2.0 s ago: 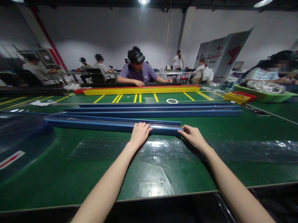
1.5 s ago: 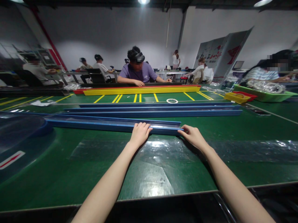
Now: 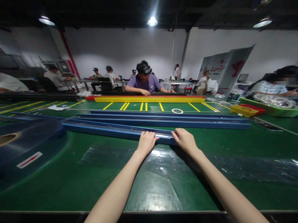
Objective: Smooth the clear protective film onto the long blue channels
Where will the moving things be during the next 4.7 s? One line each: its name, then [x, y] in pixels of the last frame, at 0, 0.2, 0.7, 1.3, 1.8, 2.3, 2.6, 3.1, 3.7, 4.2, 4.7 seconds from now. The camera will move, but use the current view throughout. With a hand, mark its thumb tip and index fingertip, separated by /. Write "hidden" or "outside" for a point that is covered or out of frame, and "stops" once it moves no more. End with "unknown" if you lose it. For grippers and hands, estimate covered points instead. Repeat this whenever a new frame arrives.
long blue channel: [119, 131] [120, 131] [120, 132] [123, 131] [131, 133] [132, 133] stops
right hand: [173, 132]/[175, 137] [167, 130]/[169, 136] [166, 131]/[168, 137] [169, 132]/[171, 136] [190, 133]/[192, 140] [198, 130]/[197, 138] [197, 130]/[195, 137] [191, 133]/[191, 139] [178, 138]/[179, 142] [176, 139]/[178, 141] [174, 139]/[175, 140]

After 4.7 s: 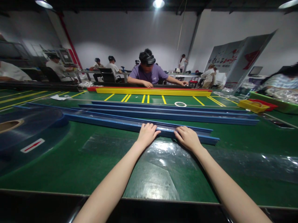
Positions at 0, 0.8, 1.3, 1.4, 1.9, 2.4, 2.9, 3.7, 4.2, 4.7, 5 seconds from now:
long blue channel: [134, 125] [134, 125] [134, 125] [134, 125] [134, 125] [134, 125] [135, 125] [144, 128] stops
right hand: [174, 132]/[176, 133] [173, 124]/[175, 130] [174, 124]/[175, 130] [174, 124]/[176, 130] [174, 125]/[176, 131] [174, 125]/[176, 130] [176, 124]/[176, 130] [189, 126]/[190, 132] stops

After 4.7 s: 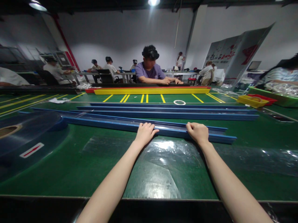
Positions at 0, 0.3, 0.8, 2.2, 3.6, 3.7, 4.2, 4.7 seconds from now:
long blue channel: [144, 128] [144, 128] [144, 128] [146, 127] [158, 129] stops
right hand: [188, 124]/[189, 130] [188, 124]/[189, 130] [188, 124]/[189, 130] [168, 123]/[169, 129] [187, 123]/[187, 129] stops

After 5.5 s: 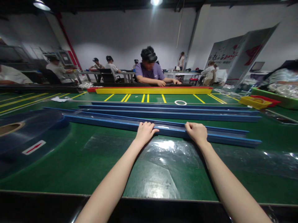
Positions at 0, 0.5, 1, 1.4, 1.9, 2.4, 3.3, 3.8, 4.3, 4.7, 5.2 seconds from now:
long blue channel: [157, 128] [157, 128] [157, 128] [157, 128] [156, 127] [165, 129] [166, 129] [166, 129] [168, 129] [167, 129] [170, 129]
right hand: [187, 123]/[187, 129] [187, 124]/[187, 130] [174, 124]/[176, 129] [174, 124]/[175, 129] [174, 123]/[175, 128] [188, 125]/[188, 131] [187, 124]/[188, 131] [184, 125]/[186, 132] [172, 125]/[175, 130] [172, 123]/[175, 129] [178, 123]/[179, 130]

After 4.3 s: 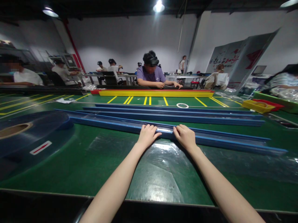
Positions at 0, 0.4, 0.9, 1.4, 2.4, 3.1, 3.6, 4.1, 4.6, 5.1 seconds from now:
long blue channel: [170, 132] [170, 132] [173, 132] [178, 134] stops
right hand: [175, 128]/[177, 133] [175, 126]/[177, 132] [180, 126]/[182, 133] [190, 127]/[191, 133] [189, 127]/[190, 134] [182, 126]/[184, 132] [166, 124]/[168, 129] [165, 126]/[167, 131] [169, 125]/[171, 130] [172, 125]/[173, 130]

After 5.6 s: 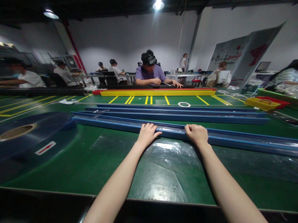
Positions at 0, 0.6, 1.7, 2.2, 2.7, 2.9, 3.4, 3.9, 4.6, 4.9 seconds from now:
long blue channel: [188, 133] [189, 133] [189, 134] [189, 134] [189, 134] [189, 134] [195, 134] stops
right hand: [187, 126]/[188, 131] [186, 126]/[187, 131] [186, 126]/[186, 132] [178, 126]/[179, 131] [173, 126]/[174, 131] [173, 125]/[173, 130] [186, 125]/[186, 130] [192, 125]/[192, 130] [181, 125]/[182, 132] [180, 125]/[181, 131]

